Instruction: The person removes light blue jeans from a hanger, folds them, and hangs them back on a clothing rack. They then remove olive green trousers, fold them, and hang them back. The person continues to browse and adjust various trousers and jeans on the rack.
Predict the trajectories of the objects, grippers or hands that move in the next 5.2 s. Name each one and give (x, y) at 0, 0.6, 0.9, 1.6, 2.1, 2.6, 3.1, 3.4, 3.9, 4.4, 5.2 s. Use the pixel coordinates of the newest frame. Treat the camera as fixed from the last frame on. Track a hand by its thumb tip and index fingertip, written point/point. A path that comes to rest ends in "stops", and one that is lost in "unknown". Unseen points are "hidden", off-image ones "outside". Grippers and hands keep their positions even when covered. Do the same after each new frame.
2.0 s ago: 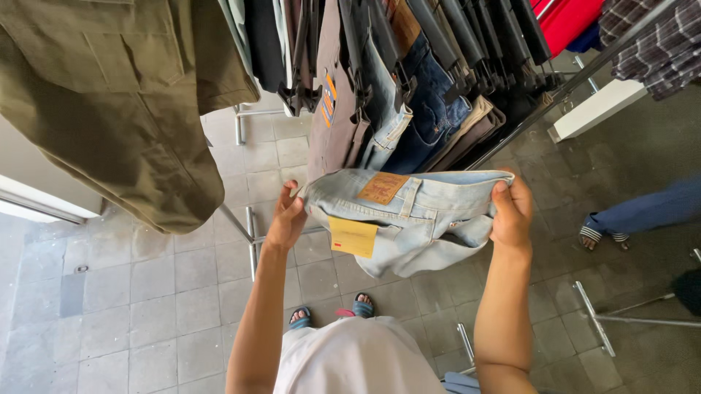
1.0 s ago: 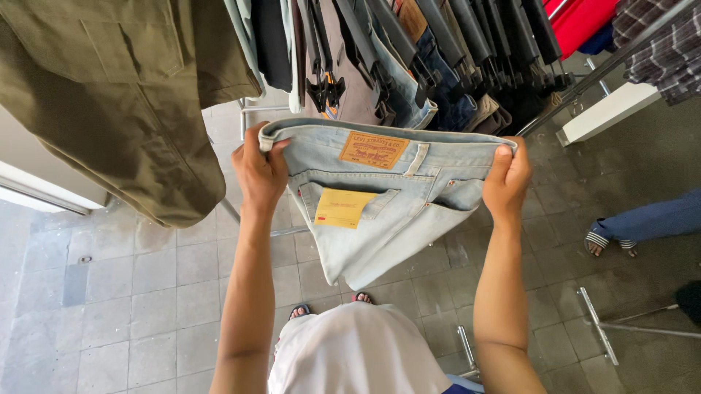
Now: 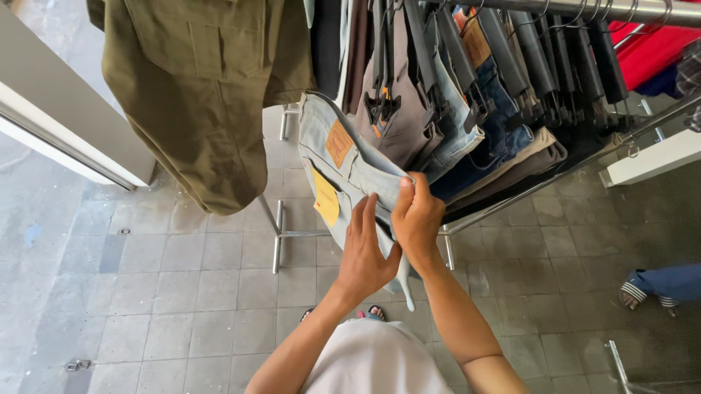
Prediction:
light blue jeans with yellow tag: (345, 181) (329, 187) (328, 258) (341, 245) (365, 218) (365, 217) (374, 221) (378, 223) (379, 225) (393, 230) (367, 277)
black clip hanger: (389, 60) (389, 60) (389, 60) (389, 60) (389, 60) (396, 44) (404, 45) (403, 50) (437, 61) (445, 112) (368, 229)
left hand: (397, 244)/(376, 194) (344, 233)/(341, 216) (318, 238)/(315, 226) (322, 199)/(323, 191) (353, 175)/(352, 170) (359, 176)/(357, 170) (361, 177)/(361, 173) (363, 182)/(364, 178) (364, 188)/(366, 185) (384, 201)/(382, 197) (358, 257)/(344, 245)
right hand: (407, 179)/(402, 178) (347, 203)/(347, 176) (311, 221)/(315, 208) (342, 185)/(350, 165) (416, 91)/(411, 85) (409, 67)/(398, 84) (421, 72)/(411, 78) (416, 75)/(412, 75) (452, 95)/(452, 111) (469, 180)/(464, 149) (381, 233)/(371, 220)

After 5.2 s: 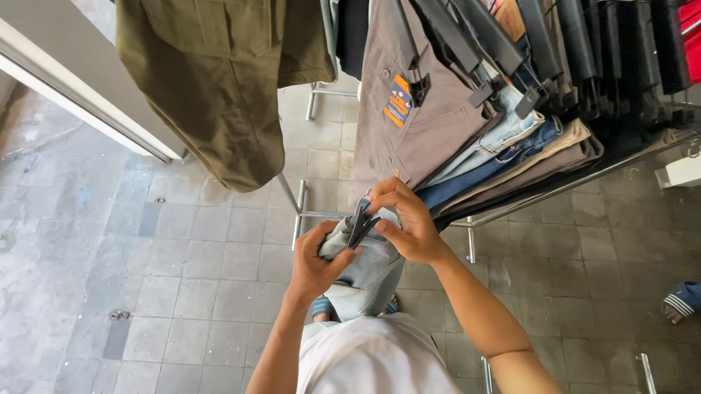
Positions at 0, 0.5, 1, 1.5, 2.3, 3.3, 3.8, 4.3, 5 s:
light blue jeans with yellow tag: (364, 268) (319, 283) (295, 274) (293, 275) (324, 260) (277, 245) (331, 235) (420, 245) (454, 274)
black clip hanger: (361, 222) (307, 242) (307, 229) (310, 221) (349, 194) (273, 190) (304, 202) (375, 191) (434, 211)
left hand: (357, 247)/(344, 235) (304, 247)/(293, 242) (289, 247)/(283, 240) (281, 242)/(281, 237) (308, 219)/(295, 214) (181, 231)/(180, 240) (235, 211)/(212, 194) (425, 230)/(429, 184) (501, 227)/(494, 217)
right hand: (377, 226)/(370, 212) (324, 249)/(296, 235) (302, 239)/(305, 212) (298, 230)/(306, 221) (325, 217)/(329, 193) (397, 173)/(399, 168) (413, 193)/(416, 197) (451, 205)/(454, 204) (516, 232)/(513, 230)

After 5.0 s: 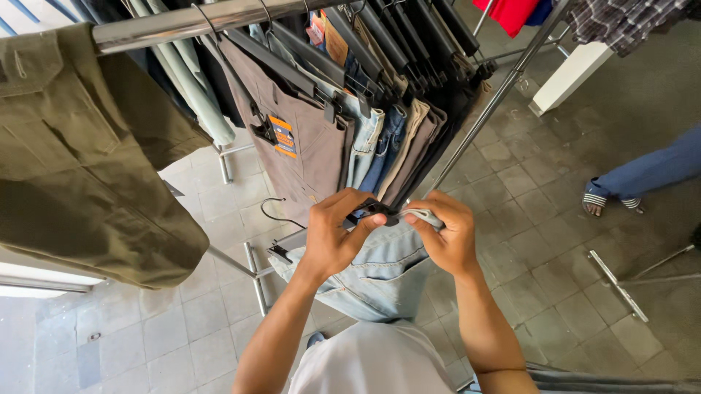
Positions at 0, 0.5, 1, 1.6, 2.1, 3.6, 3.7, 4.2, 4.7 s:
light blue jeans with yellow tag: (372, 271) (377, 270) (364, 242) (337, 247) (330, 267) (340, 237) (330, 239) (282, 236) (223, 215)
black clip hanger: (320, 228) (325, 232) (326, 204) (294, 200) (280, 236) (310, 194) (303, 194) (265, 214) (222, 189)
left hand: (386, 214)/(379, 208) (396, 216)/(386, 200) (355, 203)/(344, 182) (335, 197)/(326, 182) (344, 207)/(340, 191) (313, 196)/(296, 194) (307, 195)/(288, 194) (266, 217)/(254, 225) (257, 257)/(219, 224)
right hand: (405, 211)/(404, 211) (397, 205)/(397, 206) (412, 178)/(408, 177) (383, 203)/(388, 178) (348, 207)/(354, 201) (401, 169)/(406, 162) (399, 167)/(404, 158) (282, 222)/(273, 213) (228, 193)/(222, 189)

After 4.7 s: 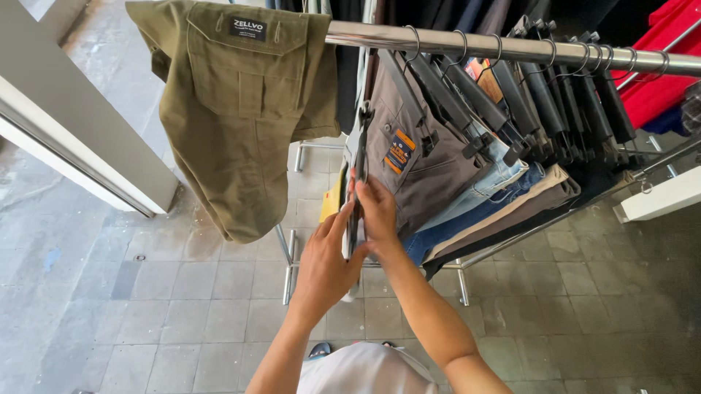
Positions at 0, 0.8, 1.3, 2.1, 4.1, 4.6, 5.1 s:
light blue jeans with yellow tag: (350, 197) (353, 155) (346, 162) (351, 169) stops
black clip hanger: (359, 175) (362, 106) (361, 102) (362, 100) (366, 106) stops
olive green cargo trousers: (241, 115) (241, 115) (241, 115) (241, 115) (241, 115) (241, 115) (234, 100)
left hand: (373, 245)/(352, 203) (376, 202)/(354, 163) (370, 202)/(346, 174) (371, 144)/(358, 154) (307, 333)/(301, 330) (295, 274)/(294, 271) (211, 145)/(173, 123)
right hand: (357, 180)/(350, 176) (361, 68)/(352, 74) (373, 146)/(367, 137) (364, 165)/(367, 186) unknown

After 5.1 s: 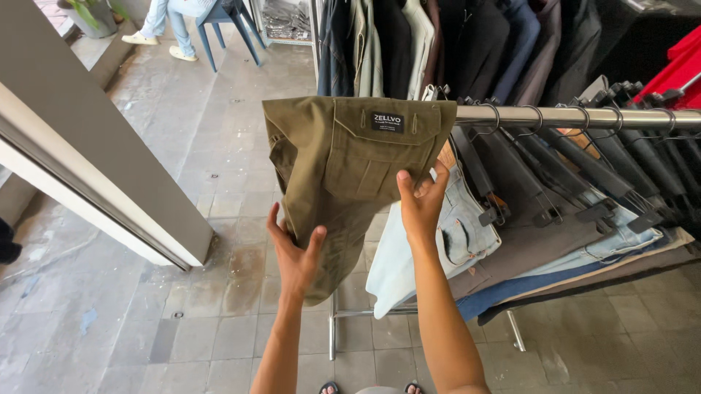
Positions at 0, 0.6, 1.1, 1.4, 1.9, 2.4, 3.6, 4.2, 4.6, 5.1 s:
olive green cargo trousers: (345, 181) (350, 189) (359, 204) (364, 222) (398, 221) (408, 209) (392, 177) (381, 222) (386, 272) (441, 312)
left hand: (323, 227)/(279, 205) (307, 178)/(298, 166) (329, 219)/(326, 236) (333, 219)/(323, 235) (276, 194)/(321, 168) (268, 194)/(342, 167) (316, 204)/(307, 193) (327, 259)/(316, 209) (274, 253)/(273, 263) (366, 280)/(350, 276)
right hand: (400, 171)/(421, 160) (398, 182)/(400, 174) (391, 186)/(388, 189) (393, 192)/(388, 190) (430, 168)/(430, 166) (440, 212)/(434, 201) (440, 183)/(452, 158) (419, 205)/(429, 196) (438, 251)/(444, 234) (458, 307)/(458, 292)

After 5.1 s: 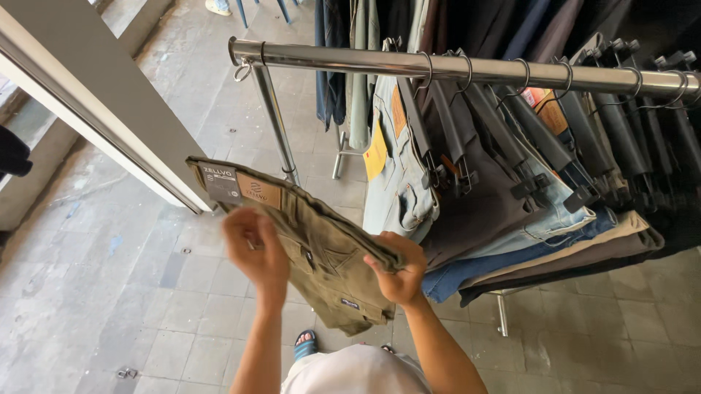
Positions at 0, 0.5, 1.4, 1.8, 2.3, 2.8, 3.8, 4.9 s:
olive green cargo trousers: (318, 252) (335, 269) (341, 254) (325, 260) (346, 233) (375, 258) (392, 236) (391, 246)
left hand: (263, 216)/(249, 210) (329, 268)/(324, 236) (340, 278)/(354, 247) (334, 255)/(340, 239) (359, 302)/(345, 240) (343, 242)/(336, 211) (384, 240)/(384, 216) (372, 236)/(376, 215)
right hand: (359, 257)/(365, 244) (347, 310)/(328, 281) (365, 246)/(367, 242) (301, 350)/(339, 248) (397, 279)/(388, 262) (406, 254)/(411, 241) (424, 255)/(422, 256) (412, 277)/(407, 281)

